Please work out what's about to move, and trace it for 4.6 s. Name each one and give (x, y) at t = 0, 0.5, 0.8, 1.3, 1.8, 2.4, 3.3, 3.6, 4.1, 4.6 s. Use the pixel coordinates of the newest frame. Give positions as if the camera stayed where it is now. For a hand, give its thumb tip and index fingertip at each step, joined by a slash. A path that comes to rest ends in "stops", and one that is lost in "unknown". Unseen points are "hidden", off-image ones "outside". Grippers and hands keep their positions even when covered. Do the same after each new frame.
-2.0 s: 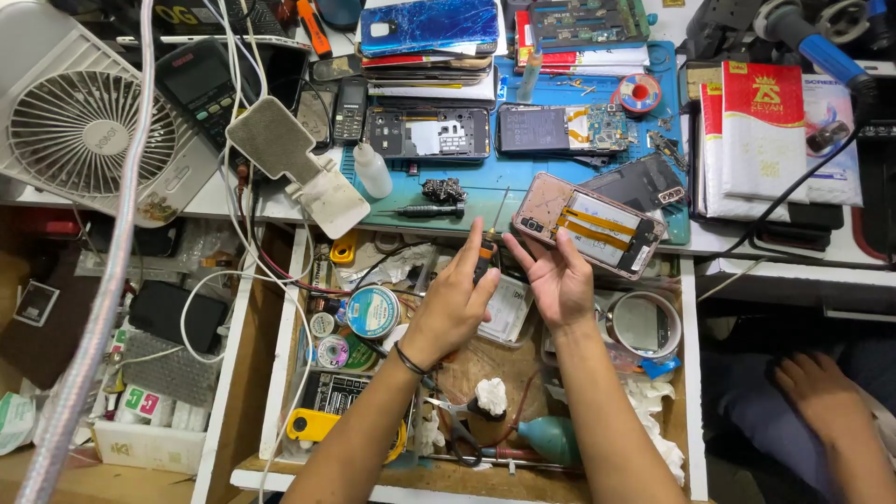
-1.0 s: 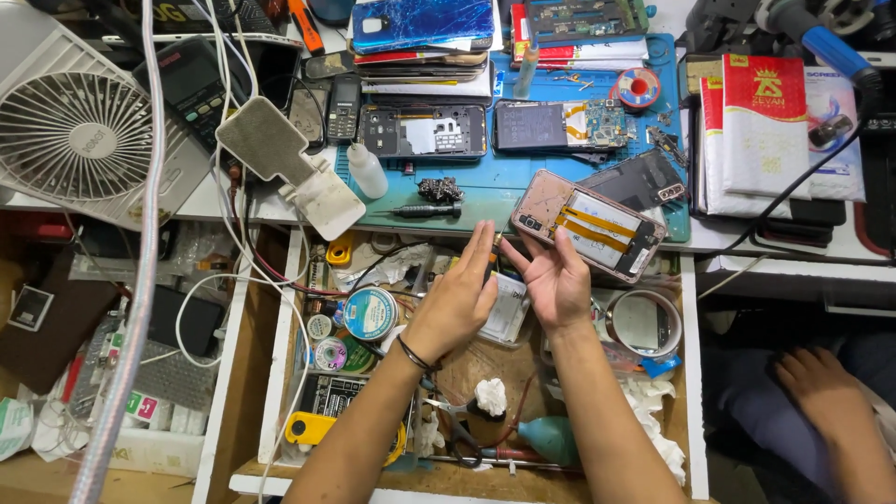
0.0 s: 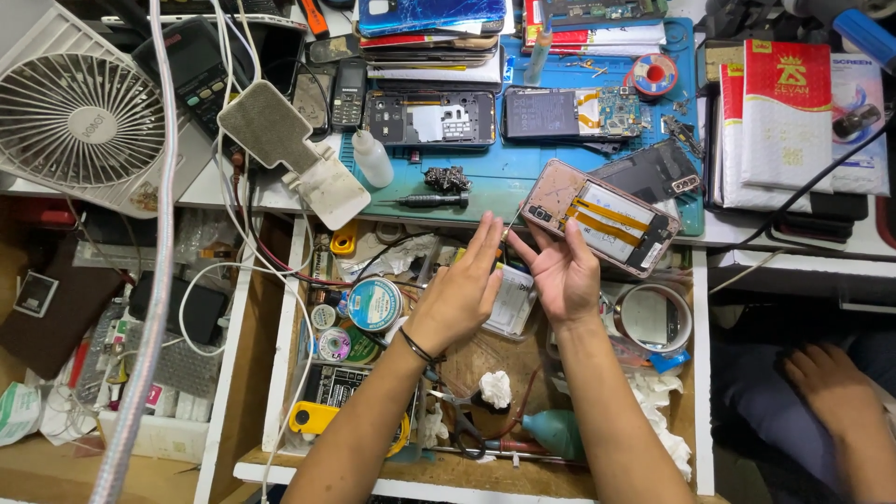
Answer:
left hand: (496, 277)/(506, 218) (500, 280)/(510, 220) (500, 276)/(509, 219) (500, 272)/(499, 213) (502, 273)/(505, 214) (502, 268)/(505, 214) (507, 262)/(507, 207) (504, 259)/(504, 208) (499, 271)/(509, 215) (501, 268)/(510, 214)

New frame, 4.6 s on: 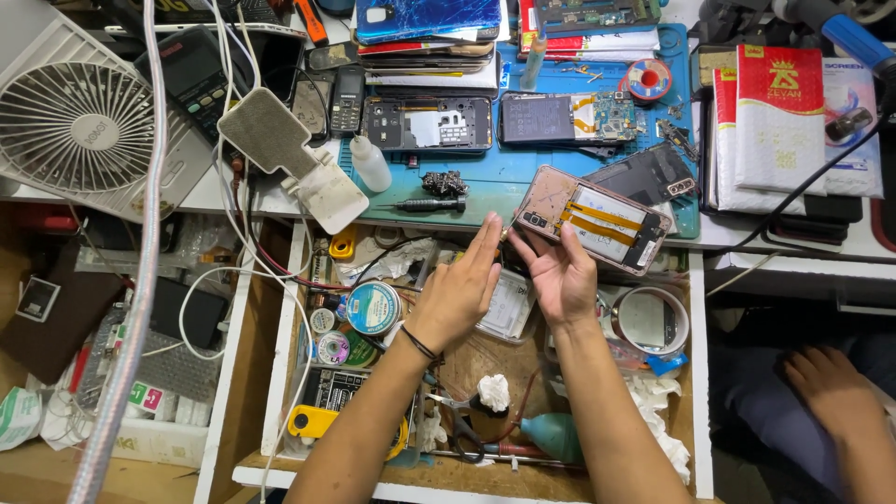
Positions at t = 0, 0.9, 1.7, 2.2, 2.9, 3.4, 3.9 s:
orange and black rotary tool: (477, 273) (484, 264) (486, 252) (482, 252) (476, 242) stops
left hand: (498, 271)/(506, 217) (503, 261)/(509, 211) (511, 240)/(517, 192) (508, 240)/(512, 192) (501, 233)/(503, 178) (498, 233)/(508, 188) (494, 232)/(507, 189)

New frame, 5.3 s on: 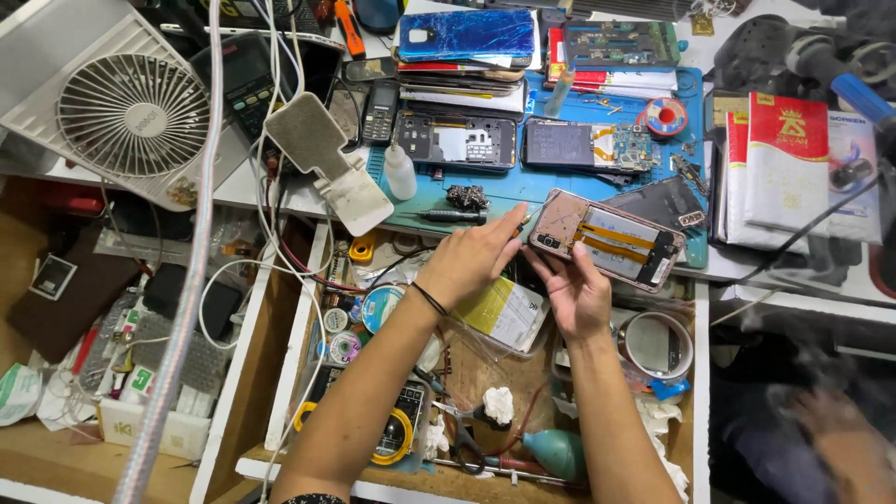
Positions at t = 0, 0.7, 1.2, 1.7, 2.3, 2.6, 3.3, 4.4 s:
orange and black rotary tool: (491, 252) (490, 248) (494, 258) (494, 256) (495, 256) (498, 255) (498, 256) (496, 283)
left hand: (514, 242)/(528, 203) (510, 241)/(522, 201) (516, 252)/(525, 212) (517, 248)/(525, 210) (516, 244)/(523, 207) (520, 248)/(527, 209) (524, 249)/(532, 209) (520, 272)/(518, 234)

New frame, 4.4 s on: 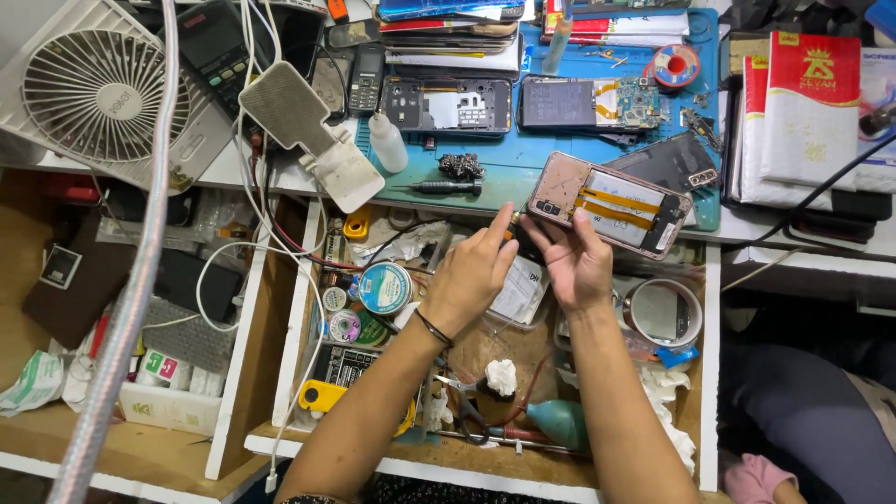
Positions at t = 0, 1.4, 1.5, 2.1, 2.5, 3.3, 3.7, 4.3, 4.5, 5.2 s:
left hand: (514, 244)/(512, 204) (513, 262)/(510, 223) (514, 261)/(510, 220) (498, 249)/(497, 203) (508, 256)/(509, 211) (514, 253)/(514, 211) (516, 254)/(516, 213) (514, 255)/(517, 213) (510, 255)/(521, 220) (510, 254)/(506, 223)

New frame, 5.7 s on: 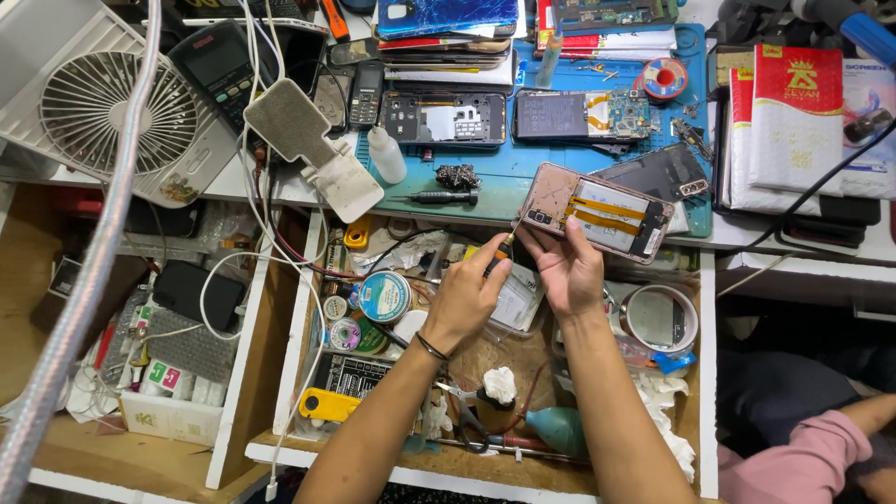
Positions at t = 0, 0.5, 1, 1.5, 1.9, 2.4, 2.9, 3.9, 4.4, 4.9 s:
opened pink smartphone with orange flex cables: (596, 213) (600, 222) (622, 226) (626, 224) (614, 221) (616, 221) (615, 219) (607, 220) (596, 220) (595, 218)
orange and black rotary tool: (486, 274) (486, 273) (465, 275) (441, 280) (417, 272) (448, 295) (473, 289) (446, 291) (452, 294) (458, 287)
left hand: (507, 264)/(508, 237) (509, 254)/(513, 231) (488, 269)/(493, 243) (448, 282)/(452, 190) (380, 245)/(445, 253) (427, 280)/(485, 293) (446, 272)/(505, 304) (419, 275)/(478, 299) (421, 276)/(492, 294) (428, 269)/(501, 287)
right hand: (574, 216)/(570, 191) (575, 221)/(570, 196) (599, 227)/(587, 200) (603, 224)/(586, 195) (598, 225)/(578, 200) (591, 226)/(588, 194) (590, 226)/(589, 193) (580, 229)/(569, 202) (572, 235)/(571, 204) (577, 237)/(564, 211)

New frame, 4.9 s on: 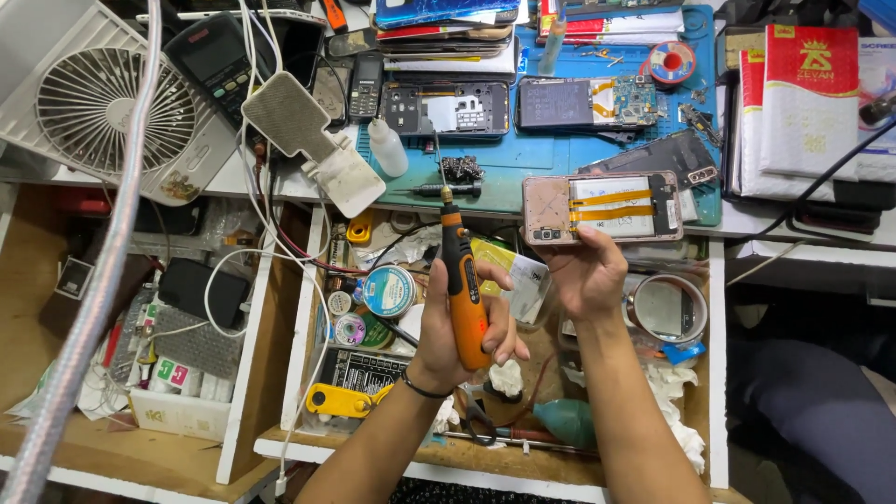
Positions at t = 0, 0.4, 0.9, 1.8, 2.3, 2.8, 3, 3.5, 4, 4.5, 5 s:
opened pink smartphone with orange flex cables: (602, 209) (612, 210) (603, 212) (590, 217) (582, 218) (574, 223) (582, 221) (573, 222) (561, 224) (558, 227) (550, 229)
orange and black rotary tool: (463, 283) (471, 279) (454, 277) (422, 269) (426, 268) (424, 258) (417, 255) (430, 266) (432, 264) stops
left hand: (433, 265)/(507, 281) (489, 299)/(478, 227) (471, 281)/(472, 240) (446, 273)/(466, 231) (453, 271)/(471, 229) (445, 260)/(458, 221) (434, 263)/(446, 218) (451, 271)/(468, 231) (455, 268)/(472, 225) (460, 263)/(475, 220) (462, 261)/(475, 220)
right hand: (584, 228)/(569, 202) (600, 218)/(586, 196) (592, 218)/(584, 209) (594, 243)/(577, 176) (588, 243)/(569, 179) (582, 250)/(558, 187) (590, 248)/(568, 184) (577, 240)/(552, 212) (566, 252)/(545, 189) (557, 247)/(546, 229) (545, 251)/(546, 253)

